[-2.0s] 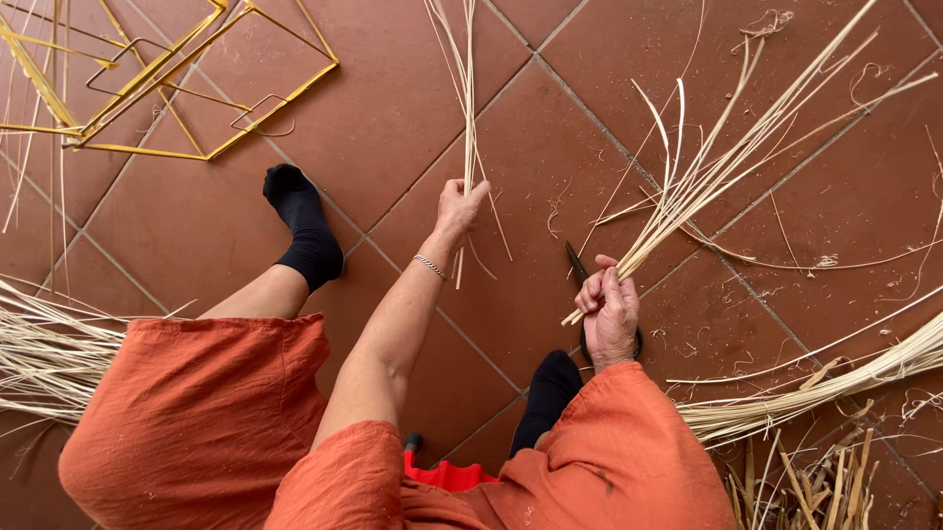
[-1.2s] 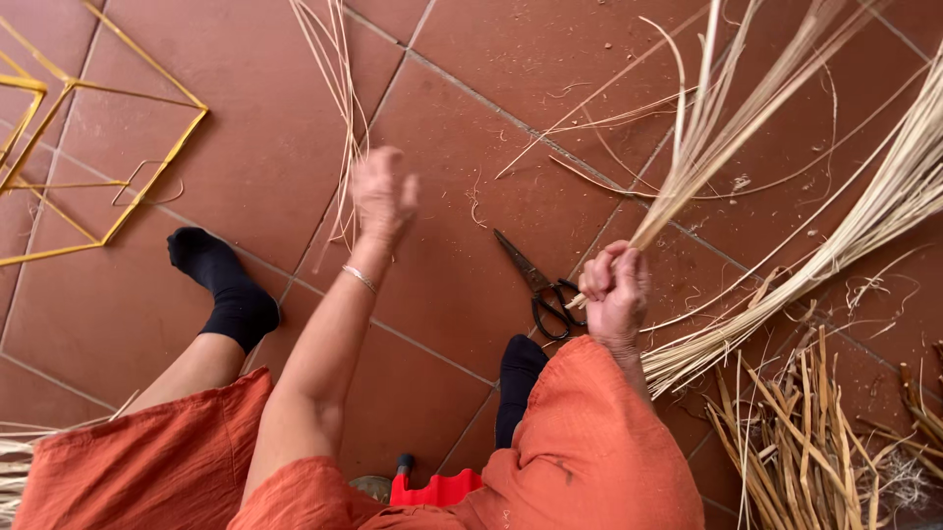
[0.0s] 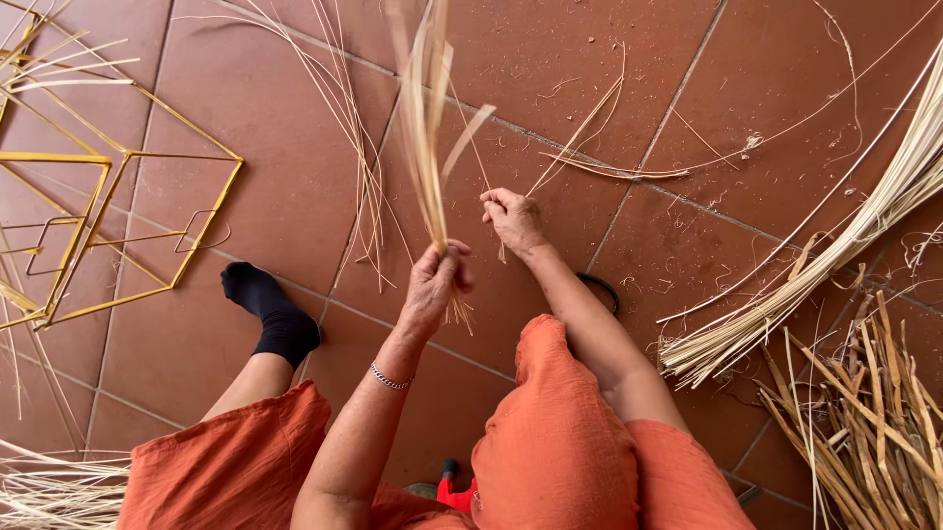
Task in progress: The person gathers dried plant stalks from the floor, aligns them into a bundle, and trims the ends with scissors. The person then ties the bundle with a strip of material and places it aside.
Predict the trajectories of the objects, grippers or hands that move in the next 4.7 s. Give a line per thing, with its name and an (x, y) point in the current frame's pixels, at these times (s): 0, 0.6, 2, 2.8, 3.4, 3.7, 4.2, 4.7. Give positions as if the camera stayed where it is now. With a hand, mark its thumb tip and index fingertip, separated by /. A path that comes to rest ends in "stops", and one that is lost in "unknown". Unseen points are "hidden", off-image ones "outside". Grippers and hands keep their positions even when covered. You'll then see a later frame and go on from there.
loose bunch of pale stalks: (427, 162) (353, 145) (352, 153) (371, 162) (377, 160) (395, 153) (402, 175) (400, 175)
stalk bundle tied with brown strip: hidden hidden hidden (849, 238) (849, 238) (830, 232) (760, 210) (792, 223)
tied bundle of pale stalks: (847, 243) (847, 243) (847, 243) (847, 243) (847, 243) (848, 257) (905, 274) (905, 274)
short stalk offcuts: (572, 147) (558, 144) (655, 206) (589, 168) stops
single long pale strand: (818, 209) (818, 209) (818, 209) (803, 200) (772, 205) (755, 211) hidden hidden
left hand: (452, 250)/(467, 252) (420, 212)/(428, 216) (418, 260)/(430, 264) (427, 261)/(441, 266) (430, 260)/(439, 262) (439, 268)/(446, 271) (445, 281)/(451, 282) (441, 288)/(447, 289)
right hand: (485, 200)/(481, 190) (473, 274)/(473, 270) (666, 186)/(686, 176) (724, 259)/(727, 263) (717, 272)/(719, 268) (733, 282)/(759, 293) (724, 259)/(713, 267) (727, 243)/(732, 247)

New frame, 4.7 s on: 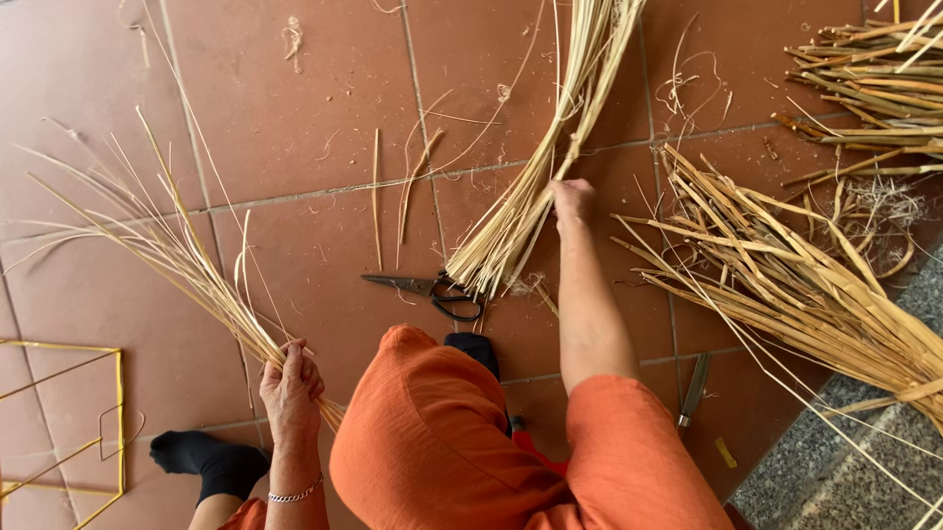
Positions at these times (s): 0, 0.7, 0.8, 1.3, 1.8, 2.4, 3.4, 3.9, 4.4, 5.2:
loose bunch of pale stalks: (199, 277) (180, 286) (175, 288) (151, 291) (223, 207) (13, 315) outside outside outside (82, 325)
stalk bundle tied with brown strip: (575, 144) (642, 129) (579, 159) (537, 150) (353, 239) (187, 300) (306, 158) (122, 131) (79, 282) (151, 287)
left hand: (293, 346)/(303, 344) (287, 357)/(295, 351) (284, 359)/(292, 354) (273, 347)/(293, 338) (323, 256)/(308, 239) (154, 294)/(184, 288) (51, 388)/(84, 361) outside/(56, 458) (102, 442)/(150, 417) (221, 400)/(252, 367)
right hand: (551, 185)/(556, 186) (615, 180)/(618, 171) (603, 198)/(603, 190) (565, 213)/(567, 196) (427, 271)/(414, 251) (569, 200)/(565, 204) (385, 231)/(369, 218) (203, 242)/(142, 218) (139, 356)/(79, 340) (216, 362)/(179, 339)

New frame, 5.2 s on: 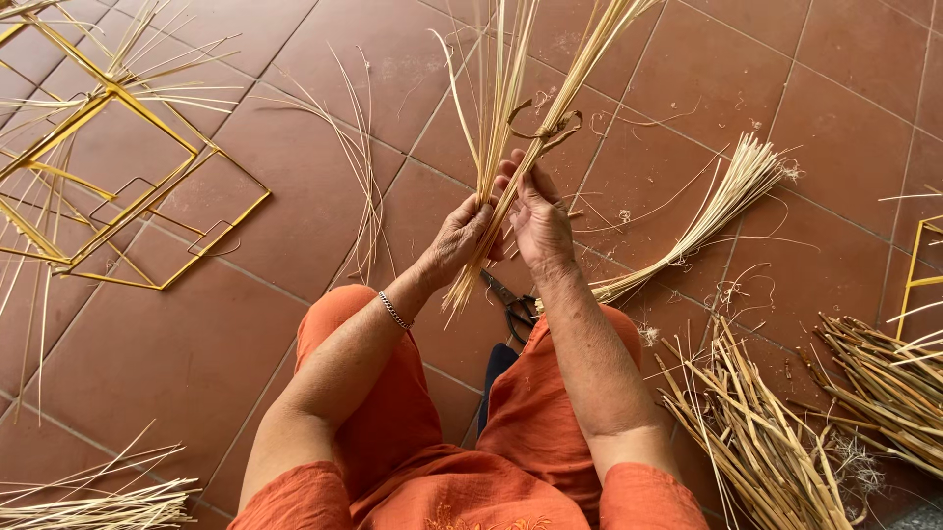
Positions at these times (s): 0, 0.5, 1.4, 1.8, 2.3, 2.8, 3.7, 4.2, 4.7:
loose bunch of pale stalks: (498, 125) (509, 117) (555, 142) (541, 137) (532, 139) (543, 148) (480, 149) (459, 137) (468, 136)
stalk bundle tied with brown strip: (548, 130) (565, 126) (578, 155) (583, 145) (572, 154) (581, 171) (506, 164) (481, 159) (496, 158)
black scissors: (510, 303) (510, 303) (510, 303) (510, 303) (510, 303) (510, 303) (510, 303) (520, 314) (516, 342)
left hand: (486, 204)/(502, 207) (487, 205)/(499, 207) (495, 233)/(501, 229) (499, 215)/(500, 228) (479, 213)/(481, 236) (482, 217)/(482, 242) (443, 185)/(438, 208) (415, 190)/(410, 214) (413, 193)/(408, 217)
right hand: (524, 177)/(517, 160) (523, 180)/(515, 162) (506, 202)/(503, 203) (502, 204)/(498, 213) (661, 168)/(659, 164) (695, 168)/(690, 171) (548, 356)/(550, 354) (524, 338)/(528, 325) (497, 340)/(504, 335)

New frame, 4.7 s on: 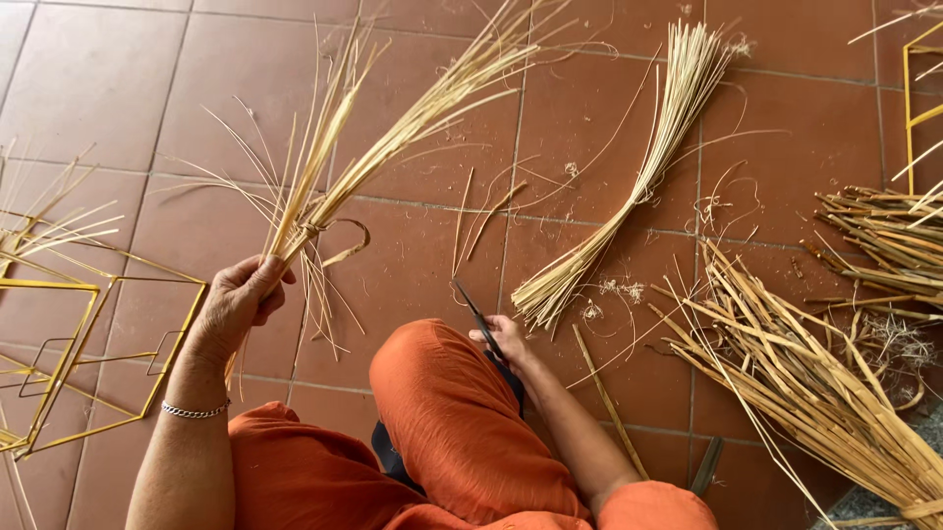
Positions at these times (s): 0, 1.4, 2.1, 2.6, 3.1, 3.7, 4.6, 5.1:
loose bunch of pale stalks: (309, 169) (357, 165) (350, 167) (346, 161) (347, 161) (350, 162) (364, 177) (359, 172)
stalk bundle tied with brown strip: (354, 177) (402, 197) (393, 197) (389, 195) (387, 201) (388, 205) (392, 220) (393, 207)
black scissors: (486, 333) (608, 196) (609, 225) (597, 232) (579, 234) (578, 240) (577, 238) (589, 262)
left hand: (277, 260)/(289, 284) (289, 270)/(299, 296) (289, 270)/(301, 288) (290, 266)/(303, 283) (291, 269)/(304, 285) (297, 266)/(309, 287) (301, 271)/(311, 297) (301, 266)/(313, 294)
right hand: (472, 333)/(481, 321) (620, 194)/(565, 197) (572, 252)/(621, 209) (570, 256)/(609, 214) (564, 244)/(585, 214) (546, 263)/(580, 224) (540, 264)/(585, 206) (567, 285)/(579, 237)

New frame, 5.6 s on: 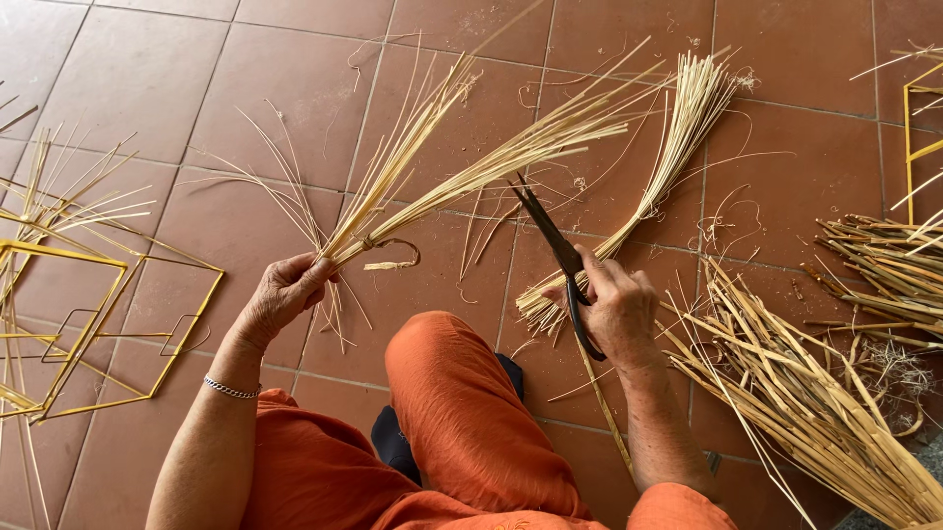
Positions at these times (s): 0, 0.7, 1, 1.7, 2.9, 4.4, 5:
loose bunch of pale stalks: (383, 174) (380, 178) (379, 180) (379, 182) (394, 181) (436, 226) (438, 224)
stalk bundle tied with brown strip: (413, 209) (412, 207) (412, 208) (412, 213) (421, 218) (428, 248) (423, 243)
black scissors: (569, 259) (574, 265) (570, 271) (580, 274) (661, 266) (672, 252) (583, 260)
left hand: (327, 261)/(338, 279) (326, 262)/(335, 288) (328, 261)/(336, 290) (328, 263)/(336, 283) (329, 270)/(328, 271) (351, 279)/(343, 272) (353, 276)/(343, 269)
right hand: (547, 294)/(582, 250) (550, 300)/(590, 248) (549, 296)/(572, 250) (554, 308)/(594, 263) (652, 304)/(649, 255) (680, 285)/(647, 239) (557, 299)/(595, 247)

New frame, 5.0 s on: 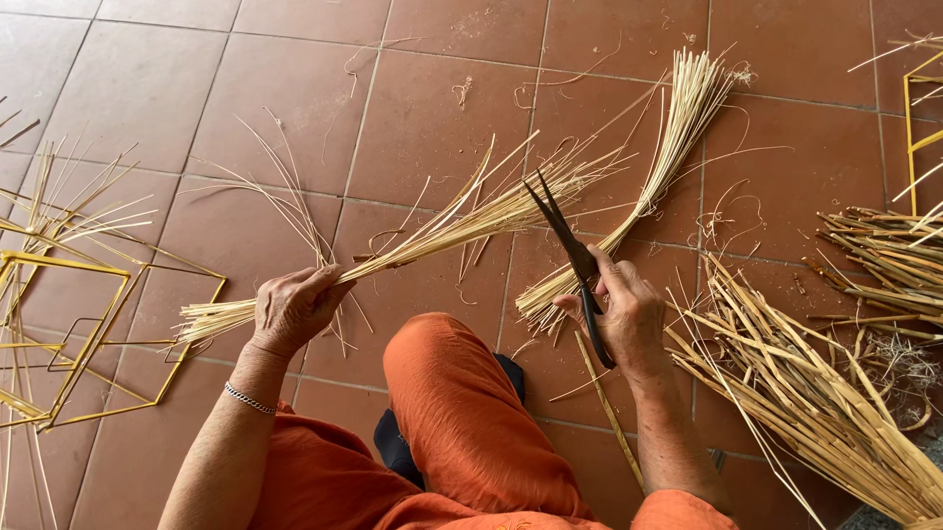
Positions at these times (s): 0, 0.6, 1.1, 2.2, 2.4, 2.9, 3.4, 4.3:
loose bunch of pale stalks: (435, 228) (434, 234) (416, 199) (417, 220) (418, 219) (395, 196) (380, 184) (360, 172)
stalk bundle tied with brown strip: (420, 247) (423, 252) (422, 239) (430, 249) (431, 248) (416, 233) (417, 218) (412, 207)
black scissors: (581, 262) (572, 271) (646, 274) (640, 250) (634, 251) (679, 268) (564, 314) (566, 287)
left hand: (351, 281)/(341, 274) (352, 283)/(341, 275) (338, 279)/(335, 272) (335, 283)/(330, 278) (336, 284)/(332, 279) (328, 276)/(324, 273) (334, 266)/(334, 271) (325, 265)/(334, 282)
right hand: (555, 301)/(592, 249) (553, 307)/(585, 256) (635, 300)/(630, 267) (694, 260)/(608, 254) (678, 256)/(600, 259) (698, 296)/(648, 257) (555, 339)/(552, 305) (625, 296)/(531, 287)

